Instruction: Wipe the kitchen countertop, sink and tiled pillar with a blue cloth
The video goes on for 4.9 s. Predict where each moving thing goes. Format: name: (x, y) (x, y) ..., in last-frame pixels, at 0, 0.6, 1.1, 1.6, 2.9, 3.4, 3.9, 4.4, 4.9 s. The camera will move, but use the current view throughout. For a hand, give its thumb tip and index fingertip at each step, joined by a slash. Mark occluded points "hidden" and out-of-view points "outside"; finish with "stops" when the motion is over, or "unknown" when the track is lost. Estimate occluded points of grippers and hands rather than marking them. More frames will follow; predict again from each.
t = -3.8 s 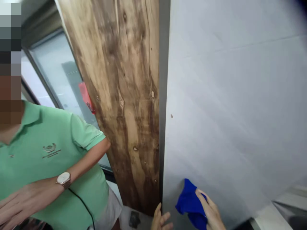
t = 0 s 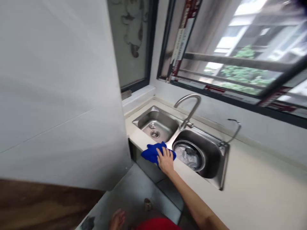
blue cloth: (156, 153) (220, 191) outside outside outside outside outside outside hidden
right hand: (159, 157)/(158, 150) (228, 198)/(231, 189) outside outside outside outside outside outside unknown

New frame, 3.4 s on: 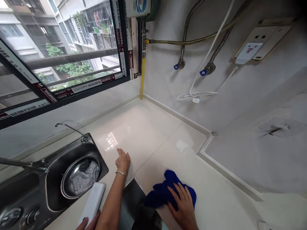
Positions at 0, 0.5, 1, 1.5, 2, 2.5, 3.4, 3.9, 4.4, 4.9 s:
blue cloth: (170, 192) (170, 190) (198, 217) (220, 188) (181, 154) (182, 187) (198, 196) (201, 185) outside (200, 174)
left hand: (126, 154)/(120, 149) (146, 165)/(146, 159) (150, 164)/(148, 157) stops
right hand: (170, 201)/(168, 188) (169, 198)/(168, 185) (203, 227)/(201, 211) (215, 188)/(224, 182) (178, 157)/(181, 148) (184, 196)/(179, 180) (192, 197)/(191, 183) (196, 186)/(196, 175) outside/(222, 219) (193, 171)/(198, 164)

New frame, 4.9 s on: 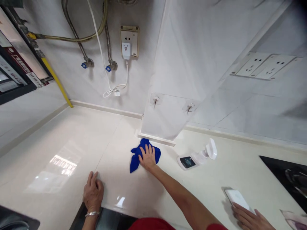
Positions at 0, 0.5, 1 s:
blue cloth: (144, 154) (127, 144) (144, 176)
right hand: (140, 155)/(142, 147) (123, 148)/(123, 140) (139, 177)/(133, 166)

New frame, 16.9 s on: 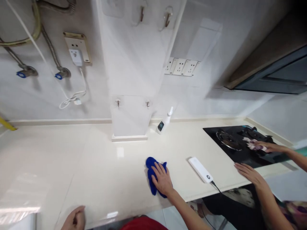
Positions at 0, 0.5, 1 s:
blue cloth: (156, 175) (146, 156) (110, 156)
right hand: (152, 175)/(151, 166) (142, 153)/(146, 148) (103, 157)/(104, 149)

